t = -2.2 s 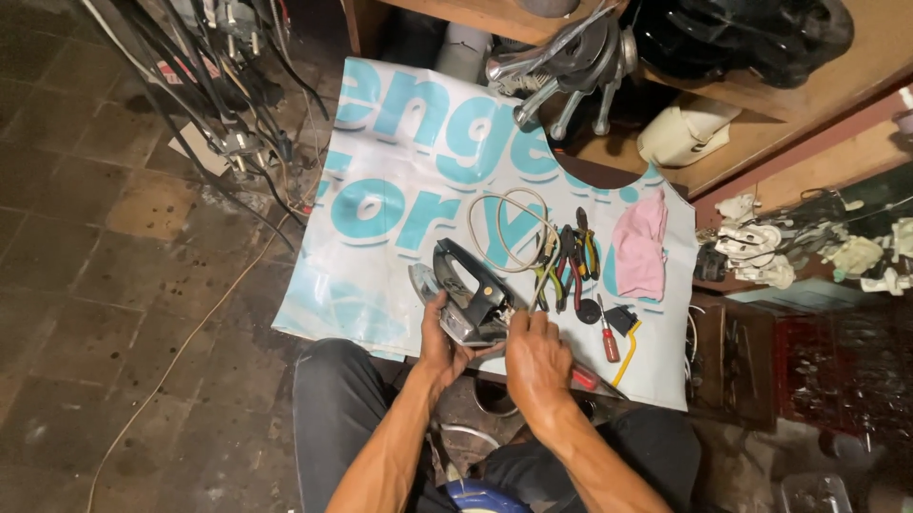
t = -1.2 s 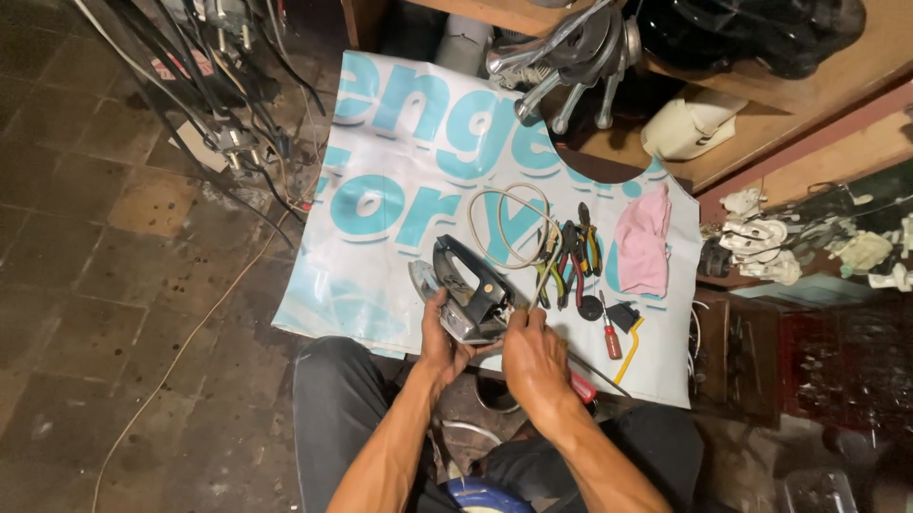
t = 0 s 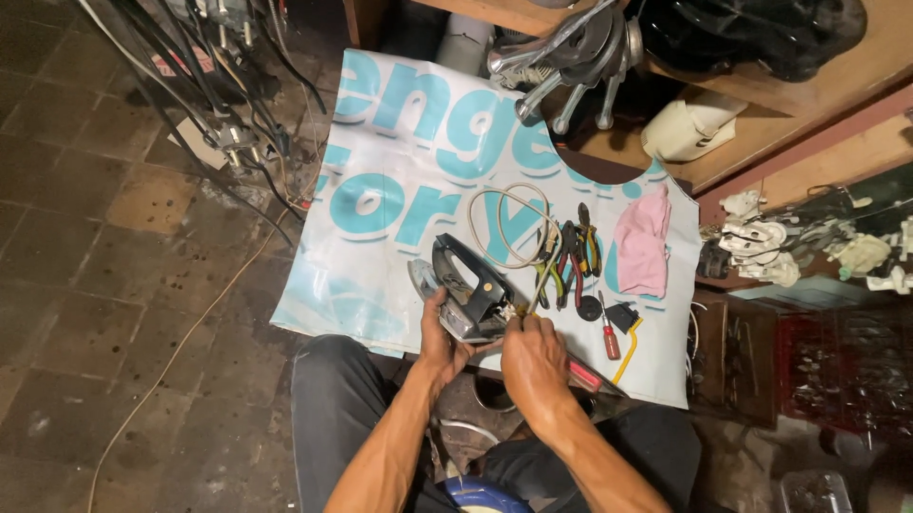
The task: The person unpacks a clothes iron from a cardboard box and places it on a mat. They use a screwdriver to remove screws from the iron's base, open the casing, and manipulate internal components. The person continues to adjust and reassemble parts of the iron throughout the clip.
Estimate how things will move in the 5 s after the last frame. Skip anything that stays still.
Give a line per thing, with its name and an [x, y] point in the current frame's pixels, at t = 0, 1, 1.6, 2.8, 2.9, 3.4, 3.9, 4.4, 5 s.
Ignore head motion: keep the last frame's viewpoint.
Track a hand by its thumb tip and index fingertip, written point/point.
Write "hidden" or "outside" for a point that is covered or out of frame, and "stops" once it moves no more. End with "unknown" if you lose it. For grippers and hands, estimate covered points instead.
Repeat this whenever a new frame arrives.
black and silver clothes iron: [462, 288] [455, 283] [454, 284] [427, 269] stops
large red-handled screwdriver: [582, 375] [577, 368] [580, 368] [545, 371] [545, 372] [552, 374] hidden hidden hidden
left hand: [437, 276]/[478, 288] [438, 276]/[471, 284] [436, 278]/[467, 287] [422, 284]/[417, 292] [427, 292]/[415, 302] [484, 322]/[486, 316] [486, 324]/[486, 319] [487, 330]/[486, 323] [486, 335]/[484, 322]
right hand: [497, 340]/[515, 328] [505, 327]/[508, 324] [507, 326]/[511, 318] [527, 305]/[533, 305] [528, 305]/[534, 305] [512, 316]/[514, 311] [499, 331]/[497, 323] [505, 332]/[508, 327] [515, 313]/[515, 306]

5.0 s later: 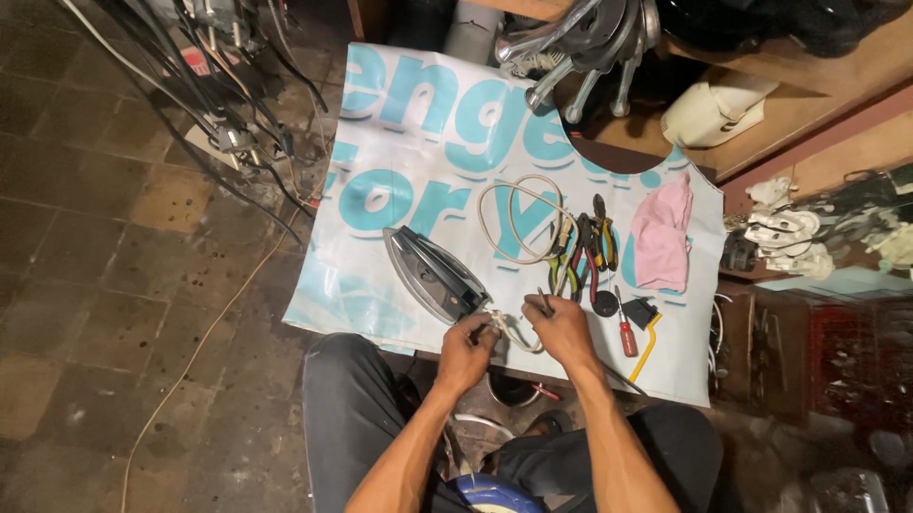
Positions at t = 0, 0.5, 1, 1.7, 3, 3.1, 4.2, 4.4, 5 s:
left hand: [495, 333]/[494, 320] [502, 320]/[502, 304] [507, 323]/[505, 308] [509, 321]/[506, 313] [509, 322]/[517, 324] [509, 322]/[518, 325] [518, 331]/[502, 318] [520, 333]/[506, 319] [516, 344]/[509, 332]
right hand: [525, 311]/[525, 303] [522, 328]/[517, 317] [518, 326]/[511, 315] [519, 327]/[510, 320] [524, 328]/[520, 322] [524, 329]/[520, 326] [529, 339]/[534, 340] [527, 338]/[529, 339] [524, 359]/[525, 351]

